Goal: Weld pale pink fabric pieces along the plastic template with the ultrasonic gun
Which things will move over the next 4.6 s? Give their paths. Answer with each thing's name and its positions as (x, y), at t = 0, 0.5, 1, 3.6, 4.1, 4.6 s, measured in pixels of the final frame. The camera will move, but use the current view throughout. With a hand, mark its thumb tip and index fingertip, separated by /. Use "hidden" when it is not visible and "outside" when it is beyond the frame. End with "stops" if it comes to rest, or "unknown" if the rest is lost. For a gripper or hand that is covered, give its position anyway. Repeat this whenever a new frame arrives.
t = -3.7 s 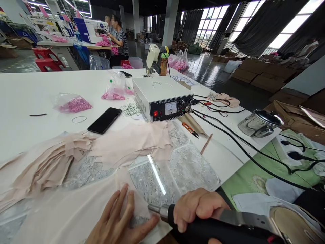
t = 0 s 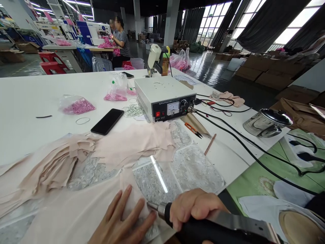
black handheld ultrasonic welding gun: (219, 230) (216, 228) (205, 214) hidden hidden (257, 224)
pale pink fabric piece: hidden hidden hidden (131, 142) (129, 149) (105, 206)
left hand: (141, 236)/(155, 216) (144, 233)/(155, 215) (144, 230)/(155, 215) (136, 151)/(136, 143) (134, 167)/(129, 176) (105, 207)/(91, 220)
right hand: outside/(193, 220) (196, 242)/(189, 220) (188, 223)/(185, 205) unknown

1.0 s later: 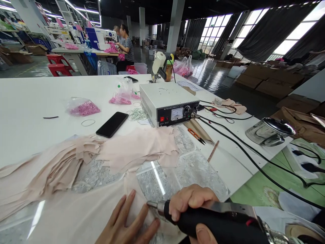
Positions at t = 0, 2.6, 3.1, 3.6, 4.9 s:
black handheld ultrasonic welding gun: (216, 222) hidden hidden (266, 235) (259, 205)
pale pink fabric piece: hidden (136, 145) (134, 152) (110, 210) (105, 196)
left hand: (147, 238)/(158, 222) (140, 155)/(140, 146) (138, 171)/(134, 180) (110, 211)/(95, 224) (140, 211)/(160, 209)

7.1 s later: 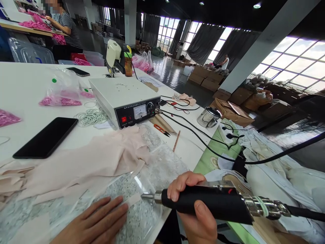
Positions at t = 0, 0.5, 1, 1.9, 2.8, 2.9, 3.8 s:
black handheld ultrasonic welding gun: (213, 203) (210, 206) (208, 207) (185, 207) (189, 216) (188, 216) (209, 216)
pale pink fabric piece: (51, 232) (47, 238) (43, 241) outside outside outside outside
left hand: (106, 233)/(131, 219) (106, 238)/(129, 221) (105, 234)/(127, 225) (104, 235)/(128, 222) (101, 232)/(128, 223) (102, 233)/(129, 223) outside
right hand: (201, 202)/(190, 187) (196, 207)/(186, 194) (192, 202)/(182, 192) (172, 206)/(164, 195) (171, 215)/(165, 205) (171, 216)/(165, 205) (188, 211)/(180, 197)

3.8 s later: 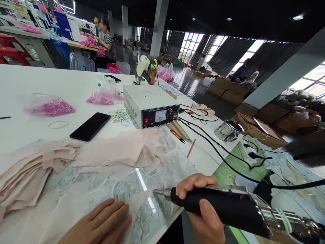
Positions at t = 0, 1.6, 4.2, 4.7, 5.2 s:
black handheld ultrasonic welding gun: (223, 207) (219, 201) (198, 191) (193, 189) hidden
pale pink fabric piece: (79, 209) (79, 233) hidden hidden (79, 239)
right hand: (204, 199)/(197, 188) (224, 218)/(209, 199) (188, 201)/(182, 190) (183, 196)/(173, 190) unknown

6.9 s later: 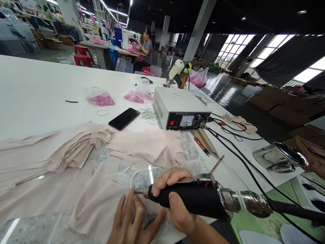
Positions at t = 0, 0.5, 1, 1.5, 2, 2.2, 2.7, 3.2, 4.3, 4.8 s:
black handheld ultrasonic welding gun: (196, 199) (253, 236) (269, 218) outside outside outside outside outside outside outside
pale pink fabric piece: (102, 202) (102, 200) (115, 195) (124, 177) (120, 174) (119, 175) (120, 175) (119, 169) stops
left hand: (158, 233)/(164, 207) (124, 224)/(142, 206) (131, 196)/(147, 194) (156, 187)/(167, 188) (156, 191)/(157, 196) (157, 192)/(163, 196) (161, 194)/(161, 200) (156, 201)/(165, 217) (150, 196)/(164, 210) (151, 199)/(164, 210)
right hand: (171, 195)/(170, 186) (235, 226)/(223, 212) (236, 196)/(230, 187) outside/(255, 228) outside/(240, 233) outside/(237, 230) outside/(236, 225) outside/(236, 230) outside/(239, 233) outside/(238, 234)

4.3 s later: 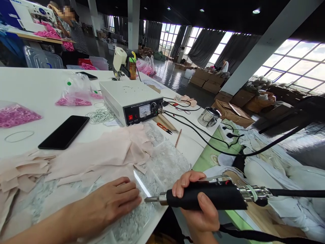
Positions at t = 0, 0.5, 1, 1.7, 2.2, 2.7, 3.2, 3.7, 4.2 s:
black handheld ultrasonic welding gun: (211, 197) (210, 198) (209, 198) (217, 203) (222, 208) (223, 209) (221, 208) (208, 200) (206, 196)
pale pink fabric piece: (74, 198) (73, 199) (72, 200) (75, 197) (91, 188) (89, 190) (84, 192) (84, 192) (89, 189)
left hand: (127, 202)/(144, 205) (129, 204)/(144, 205) (129, 206)/(144, 205) (127, 204)/(145, 205) (114, 202)/(143, 202) (112, 204)/(140, 203) (112, 204)/(141, 203) (114, 205)/(141, 204) (118, 206)/(141, 202)
right hand: (203, 192)/(193, 183) (202, 195)/(192, 185) (198, 197)/(189, 189) (199, 202)/(191, 191) (198, 206)/(191, 193) (199, 209)/(192, 195) (198, 205)/(190, 192) (186, 199)/(181, 188) (184, 195)/(180, 184)

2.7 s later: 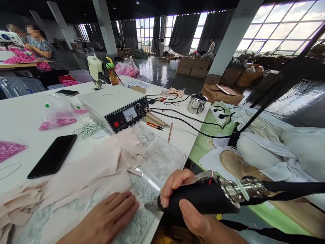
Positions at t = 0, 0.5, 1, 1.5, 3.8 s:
black handheld ultrasonic welding gun: (203, 195) (202, 195) (189, 190) (188, 187) (205, 207)
pale pink fabric piece: (84, 208) (79, 212) (80, 212) (84, 207) (115, 211)
left hand: (112, 215)/(140, 207) (112, 215)/(141, 207) (115, 215)/(141, 207) (119, 215)/(140, 205) (129, 225)/(138, 207)
right hand: (181, 201)/(176, 189) (181, 197)/(174, 186) (169, 194)/(165, 184) (166, 191)/(164, 181) (182, 207)/(169, 198)

